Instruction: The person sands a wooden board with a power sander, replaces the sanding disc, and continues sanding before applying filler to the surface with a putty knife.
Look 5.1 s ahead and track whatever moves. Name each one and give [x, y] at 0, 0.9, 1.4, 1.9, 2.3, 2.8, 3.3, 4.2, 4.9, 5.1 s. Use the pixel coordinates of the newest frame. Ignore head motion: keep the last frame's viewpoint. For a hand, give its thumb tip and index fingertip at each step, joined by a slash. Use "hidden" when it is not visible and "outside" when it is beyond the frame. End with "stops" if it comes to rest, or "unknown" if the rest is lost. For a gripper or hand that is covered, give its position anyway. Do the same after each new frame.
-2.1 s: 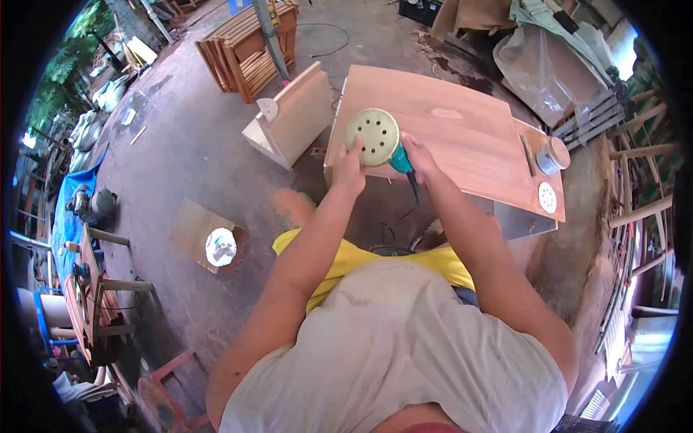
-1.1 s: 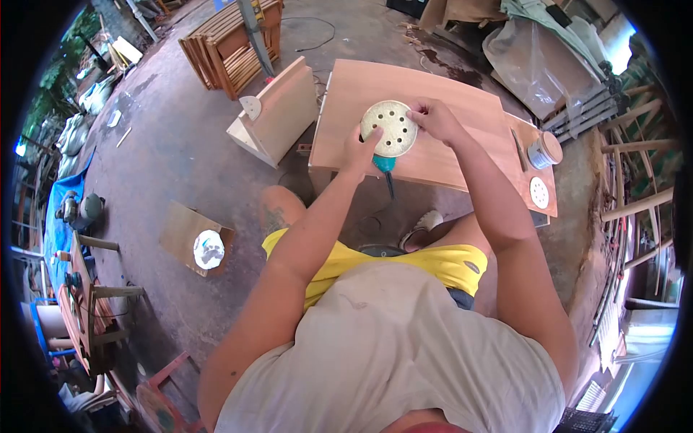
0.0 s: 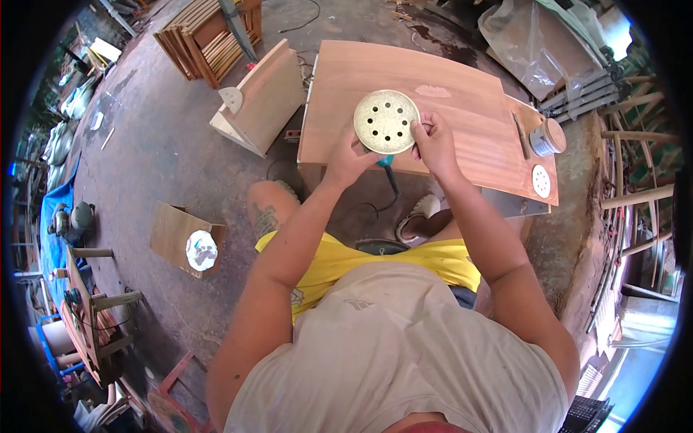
teal orbital sander: [387, 127] [383, 128] [384, 129] [383, 129] [361, 141] [370, 131] [361, 119] [318, 92] [309, 128] [313, 114]
left hand: [383, 154]/[369, 115] [380, 149]/[368, 117] [372, 141]/[351, 114] [373, 140]/[358, 113] [341, 145]/[341, 131] [339, 136]/[357, 132] [335, 170]/[349, 160] [291, 140]/[277, 128] [330, 138]/[293, 119] [329, 144]/[290, 125]
right hand: [412, 121]/[413, 121] [408, 127]/[411, 125] [408, 127]/[410, 125] [407, 126]/[409, 125] [399, 131]/[398, 130] [384, 115]/[389, 100] [354, 105]/[359, 83] [308, 80]/[307, 60] [305, 122]/[298, 102] [302, 100]/[301, 82]

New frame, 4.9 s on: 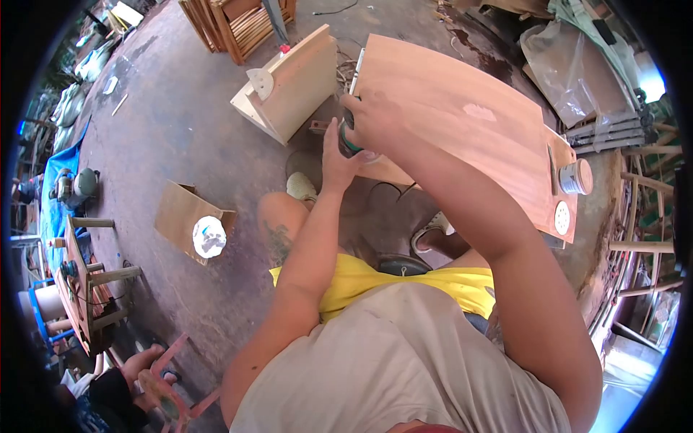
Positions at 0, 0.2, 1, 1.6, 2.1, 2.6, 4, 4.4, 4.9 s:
teal orbital sander: [353, 136] [358, 119] [363, 105] [352, 102] [350, 117] [360, 109] [356, 135] [362, 94] [375, 85]
left hand: [375, 151]/[333, 120] [373, 158]/[328, 126] [318, 135]/[327, 128] [317, 135]/[325, 127] [321, 133]/[326, 123] [338, 145]/[329, 132] [382, 157]/[350, 118] [378, 151]/[357, 123] [373, 142]/[350, 122]
right hand: [350, 129]/[345, 104] [348, 102]/[349, 81] [355, 83]/[356, 63] [344, 85]/[341, 64] [348, 105]/[344, 82] [356, 90]/[354, 69] [351, 125]/[349, 108] [358, 71]/[352, 55] [371, 66]/[369, 47]

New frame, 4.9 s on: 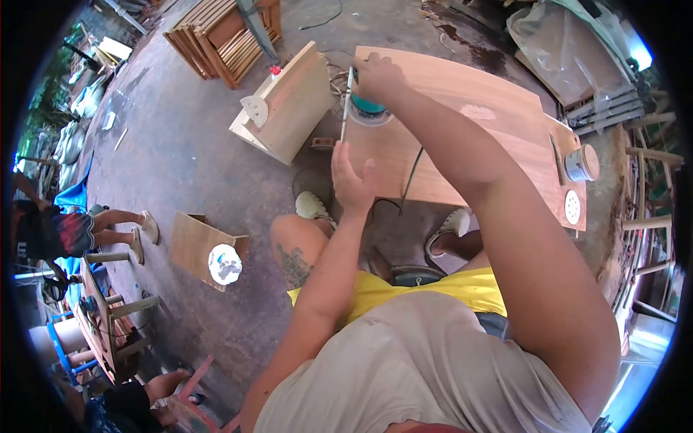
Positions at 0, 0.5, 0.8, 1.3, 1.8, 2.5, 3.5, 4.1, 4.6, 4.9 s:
teal orbital sander: [368, 102] [350, 163] [358, 120] [364, 86] [362, 92] [350, 84] [358, 80] [362, 87] [372, 139] [361, 120]
left hand: [373, 161]/[347, 143] [368, 165]/[334, 145] [376, 164]/[339, 141] [378, 164]/[349, 141] [376, 164]/[349, 141] [377, 162]/[349, 139] [376, 160]/[341, 141] [373, 161]/[338, 140] [363, 158]/[329, 141] [362, 156]/[329, 141]
right hand: [361, 83]/[356, 63] [347, 154]/[338, 131] [351, 102]/[341, 82] [356, 65]/[354, 48] [355, 74]/[352, 56] [342, 70]/[337, 49] [349, 65]/[345, 45] [353, 73]/[349, 53] [365, 127]/[357, 103] [352, 107]/[345, 83]

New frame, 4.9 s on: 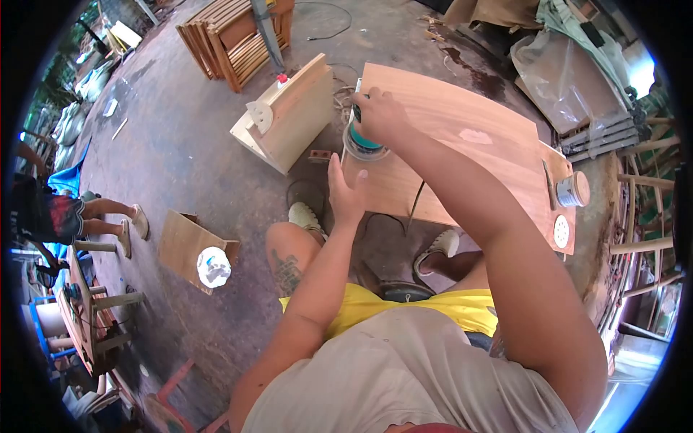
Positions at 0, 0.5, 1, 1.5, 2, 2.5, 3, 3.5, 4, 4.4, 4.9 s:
teal orbital sander: [366, 136] [373, 90] [366, 137] [372, 180] [452, 198] [513, 224] [549, 231] [551, 221] [549, 204] [551, 231] [552, 220]
left hand: [364, 171]/[333, 154] [369, 173]/[339, 154] [352, 176]/[330, 156] [360, 189]/[357, 169] [431, 205]/[432, 181] [399, 190]/[395, 158] [392, 174]/[371, 147] unknown
right hand: [358, 122]/[354, 98] [369, 72]/[369, 55] [359, 125]/[354, 99] [336, 180]/[332, 170] [426, 188]/[425, 174] [518, 210]/[519, 192] [554, 223]/[562, 208] [556, 211]/[565, 196] [553, 194]/[560, 179] [556, 225]/[564, 208] [558, 212]/[566, 197]

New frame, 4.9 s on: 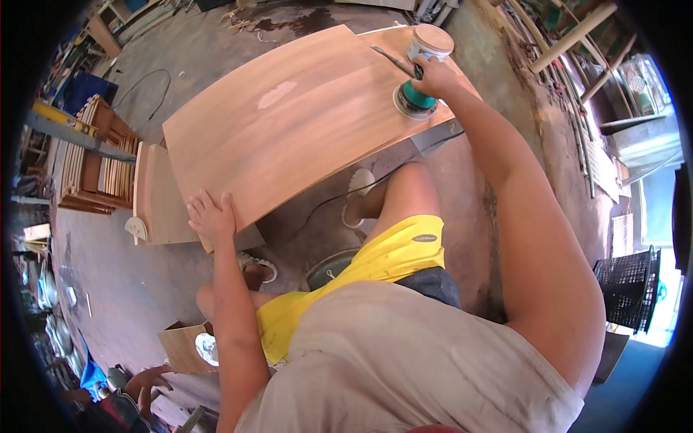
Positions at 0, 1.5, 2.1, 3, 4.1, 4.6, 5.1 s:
teal orbital sander: [416, 95] [194, 239] [201, 203] [360, 109] [406, 85] [408, 92] [374, 80]
left hand: [226, 196]/[199, 192] [213, 226]/[183, 221] [223, 195]/[192, 184] [219, 191]/[191, 189] unknown
right hand: [414, 82]/[413, 61] [178, 235]/[165, 229] [187, 198]/[170, 187] [353, 95]/[346, 74] [403, 73]/[402, 53] [405, 80]/[404, 58] [370, 68]/[366, 50]

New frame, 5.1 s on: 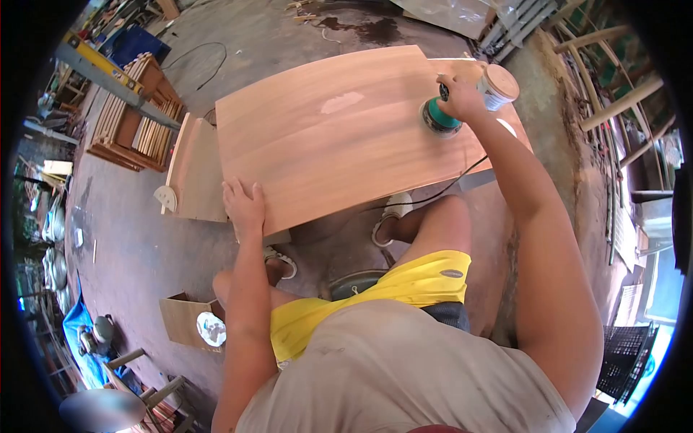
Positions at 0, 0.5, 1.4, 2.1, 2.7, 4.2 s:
teal orbital sander: [442, 114] [371, 130] [231, 188] [248, 152] [349, 116] [416, 77]
left hand: [256, 186]/[232, 179] [252, 189]/[232, 182] [219, 200]/[209, 193] [258, 189]/[235, 179] [258, 187]/[235, 180] unknown
right hand: [440, 100]/[439, 81] [365, 120]/[358, 96] [216, 180]/[202, 167] [239, 136]/[228, 123] [342, 92]/[334, 77] [411, 61]/[411, 44]

